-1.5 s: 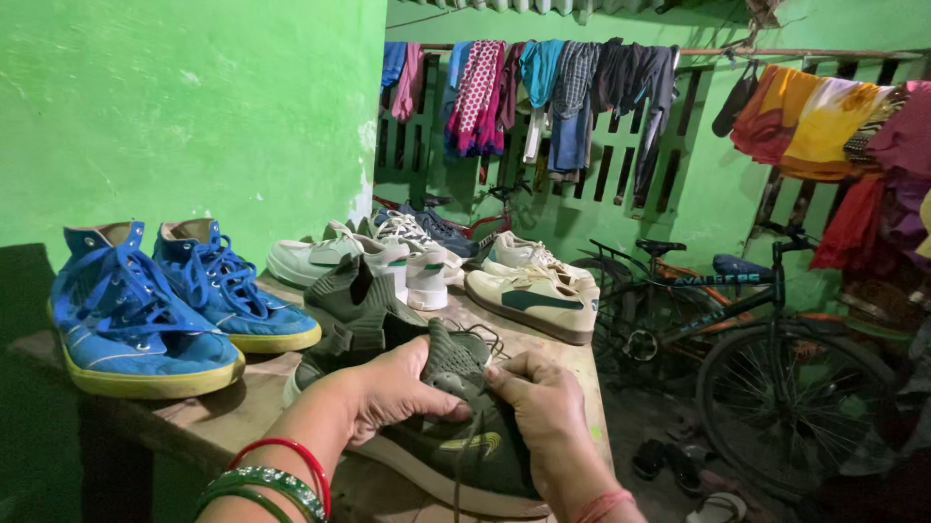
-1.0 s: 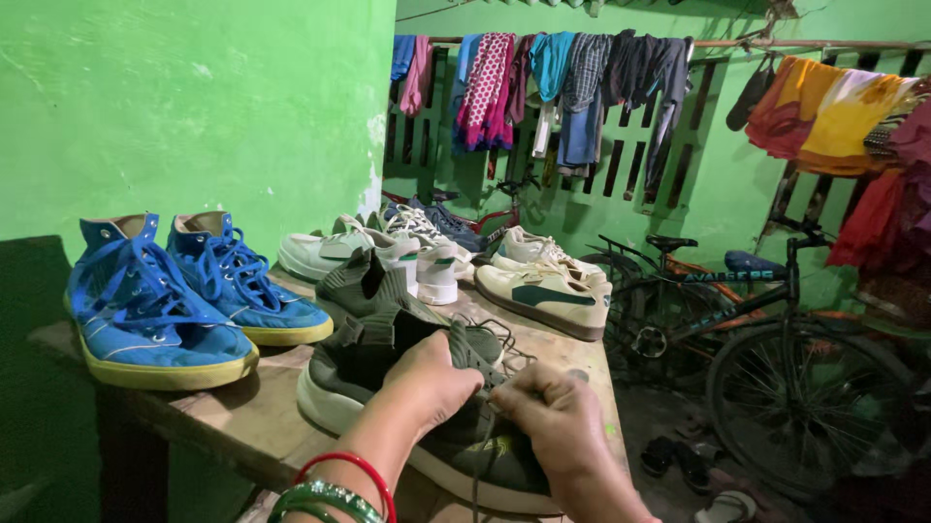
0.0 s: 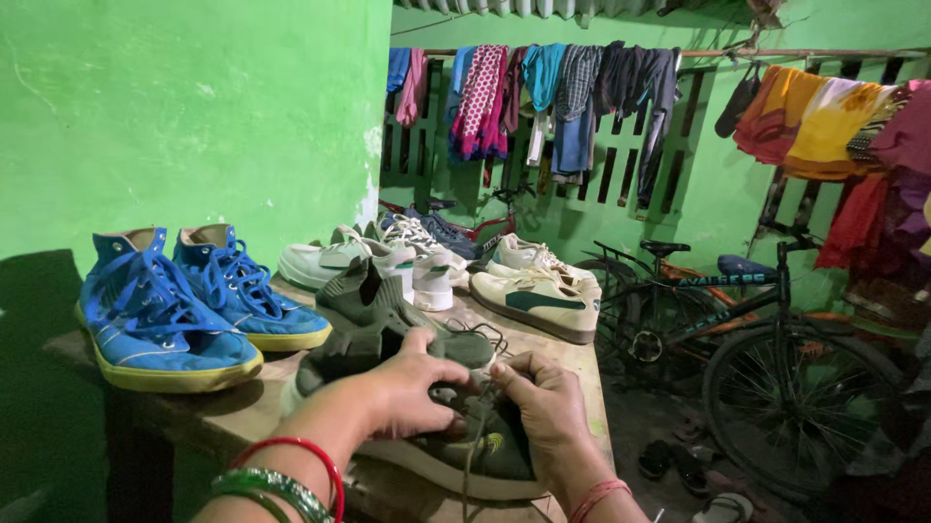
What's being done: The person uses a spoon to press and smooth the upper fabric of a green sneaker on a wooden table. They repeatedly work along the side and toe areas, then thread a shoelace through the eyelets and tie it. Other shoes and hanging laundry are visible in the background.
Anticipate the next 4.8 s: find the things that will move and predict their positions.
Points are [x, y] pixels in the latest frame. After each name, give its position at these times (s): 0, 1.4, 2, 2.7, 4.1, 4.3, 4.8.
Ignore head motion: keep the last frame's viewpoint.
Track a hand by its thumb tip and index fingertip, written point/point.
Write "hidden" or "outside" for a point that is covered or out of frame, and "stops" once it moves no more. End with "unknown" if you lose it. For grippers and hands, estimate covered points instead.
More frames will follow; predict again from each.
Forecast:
dark green knit sneaker: [429, 426] [392, 407] [386, 424] [387, 420] [389, 420] [389, 419] [407, 412]
dark green shoelace: [483, 407] [483, 374] [462, 384] [485, 374] [462, 382] [452, 366] [494, 374]
left hand: [452, 424]/[471, 384] [441, 382]/[445, 369] [446, 382]/[455, 361] [475, 369]/[462, 368] [457, 329]/[447, 341] [446, 309]/[446, 320] [477, 331]/[476, 339]
right hand: [494, 367]/[495, 377] [512, 355]/[524, 339] [465, 401]/[484, 373] [469, 408]/[480, 380] [466, 393]/[489, 390] [466, 387]/[496, 373] [550, 370]/[549, 378]

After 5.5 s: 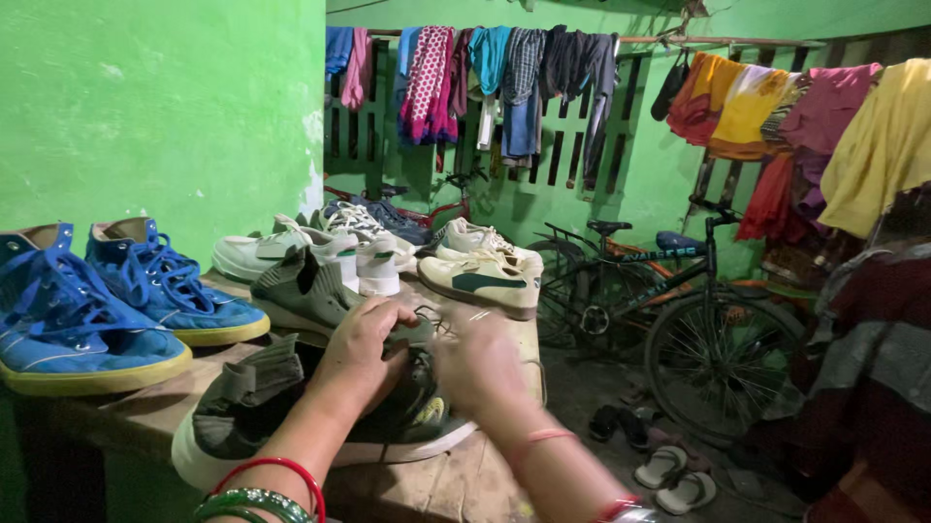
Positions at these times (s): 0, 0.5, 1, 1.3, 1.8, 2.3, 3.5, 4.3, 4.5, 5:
dark green knit sneaker: [335, 407] [331, 405] [377, 384] [401, 369] [383, 375] [375, 367] [357, 372] [357, 363] [369, 372] [367, 371]
dark green shoelace: [426, 341] [444, 361] [453, 352] [456, 349] [450, 356] [428, 376] [434, 373] [424, 383] [434, 395] [432, 370]
left hand: [402, 342]/[409, 317] [414, 323]/[358, 339] [412, 349]/[386, 354] [419, 316]/[412, 310] [431, 361]/[440, 364] [415, 338]/[427, 344] [414, 344]/[417, 350] [410, 326]/[413, 338] [416, 328]/[416, 346] [409, 321]/[411, 333]
right hand: [435, 342]/[444, 310] [440, 361]/[447, 365] [467, 347]/[472, 349] [475, 341]/[479, 348] [485, 340]/[493, 337] [453, 417]/[446, 384] [448, 343]/[461, 341] [500, 329]/[482, 339] [470, 321]/[447, 346] [536, 289]/[511, 298]

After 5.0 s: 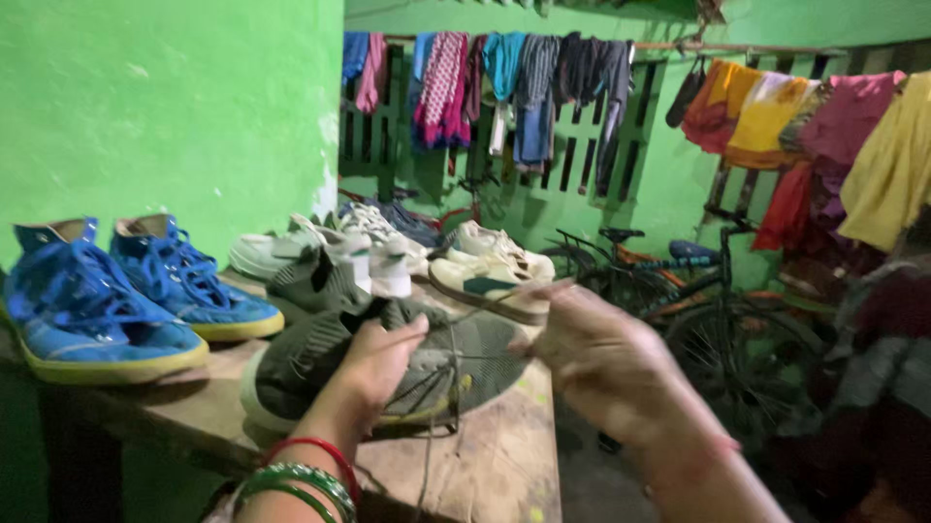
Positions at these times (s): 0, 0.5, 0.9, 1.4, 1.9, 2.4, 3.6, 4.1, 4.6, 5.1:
dark green shoelace: [455, 363] [456, 360] [452, 368] [465, 359] [470, 359] [456, 375] [484, 368] [444, 377] [453, 368] [452, 377]
left hand: [427, 318]/[429, 330] [429, 324]/[436, 339] [433, 325]/[439, 335] [434, 326]/[437, 336] [435, 330]/[440, 335] [415, 311]/[407, 330] [422, 313]/[410, 320] [417, 312]/[409, 326] [427, 322]/[416, 331] [432, 327]/[422, 335]
right hand: [558, 285]/[532, 294] [579, 327]/[587, 321] [448, 352]/[474, 358] [519, 280]/[516, 300] [477, 309]/[494, 315] [479, 404]/[485, 404] [615, 277]/[622, 283] [463, 366]/[480, 371] [444, 401]/[461, 409] [468, 365]/[488, 347]

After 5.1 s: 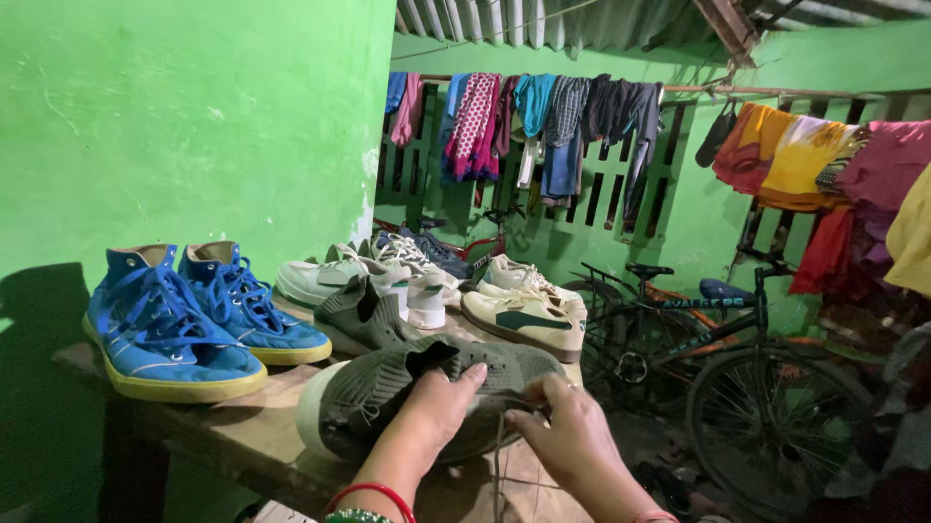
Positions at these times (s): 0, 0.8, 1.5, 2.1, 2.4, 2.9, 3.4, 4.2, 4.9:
dark green knit sneaker: [429, 400] [427, 403] [419, 398] [424, 398] [405, 398] [405, 398] [402, 392] [400, 391] [410, 394]
dark green shoelace: [505, 418] [509, 409] [517, 395] [517, 434] [498, 445] [523, 399] [497, 391] [491, 394] [486, 397]
left hand: [483, 367]/[470, 374] [490, 377]/[473, 383] [474, 369]/[455, 370] [492, 375]/[459, 382] [464, 362]/[434, 374] [465, 362]/[437, 374] [479, 377]/[446, 374] [466, 365]/[432, 372] [485, 382]/[464, 383]
right hand: [519, 408]/[537, 391] [562, 375]/[583, 373] [456, 426]/[470, 442] [546, 376]/[522, 384] [537, 448]/[520, 477] [590, 444]/[644, 472] [479, 412]/[505, 402] unknown

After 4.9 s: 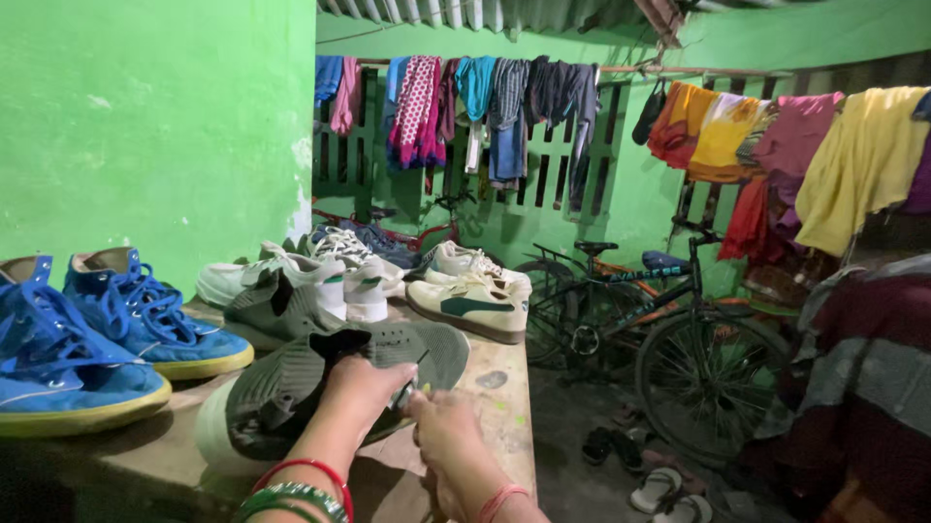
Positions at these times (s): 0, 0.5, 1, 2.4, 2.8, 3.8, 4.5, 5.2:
dark green knit sneaker: [335, 385] [335, 386] [332, 389] [359, 389] [336, 383] [336, 391] [328, 393] [326, 391]
dark green shoelace: [413, 381] [412, 400] [415, 390] [449, 395] [413, 388] [381, 357] [401, 377] [406, 384]
left hand: [413, 365]/[395, 369] [407, 356]/[381, 368] [406, 366]/[392, 374] [424, 411]/[420, 408] [395, 363]/[392, 378] [347, 346]/[345, 335] [378, 391]/[389, 367] [385, 392]/[409, 368]
right hand: [409, 399]/[405, 417] [415, 440]/[429, 449] [415, 395]/[414, 407] [459, 378]/[453, 388] [424, 385]/[423, 381] [387, 400]/[402, 368] [412, 387]/[414, 382] [414, 390]/[417, 385]

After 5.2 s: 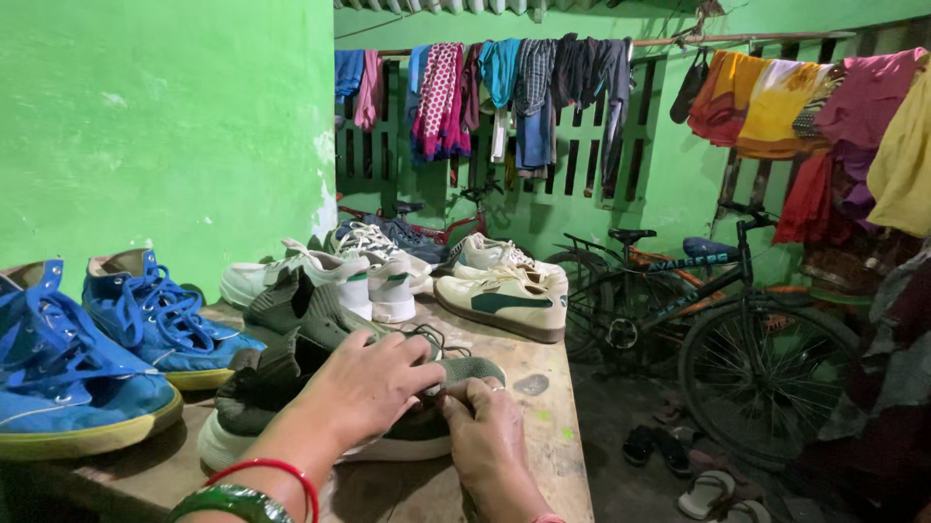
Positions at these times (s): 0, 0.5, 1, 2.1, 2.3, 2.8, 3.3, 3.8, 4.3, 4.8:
dark green knit sneaker: [349, 402] [344, 408] [343, 415] [345, 423] [346, 421] [351, 429] [335, 425] [360, 416] stops
dark green shoelace: [436, 392] [433, 392] [434, 389] [444, 391] [434, 388] [456, 392] [445, 379] [387, 313] [483, 228] [547, 240]
left hand: [414, 402]/[439, 375] [417, 398]/[420, 384] [417, 403]/[419, 382] [431, 392]/[431, 387] [438, 395]/[435, 381] [446, 390]/[444, 375] [440, 381]/[442, 375] [302, 233]/[324, 245] [305, 249]/[286, 240] [505, 216]/[472, 246]
right hand: [445, 399]/[449, 393] [455, 394]/[456, 388] [452, 389]/[450, 389] [463, 386]/[461, 395] [449, 390]/[455, 416] [491, 374]/[481, 389] [450, 384]/[441, 402] [489, 421]/[481, 423] [679, 226]/[675, 251] outside

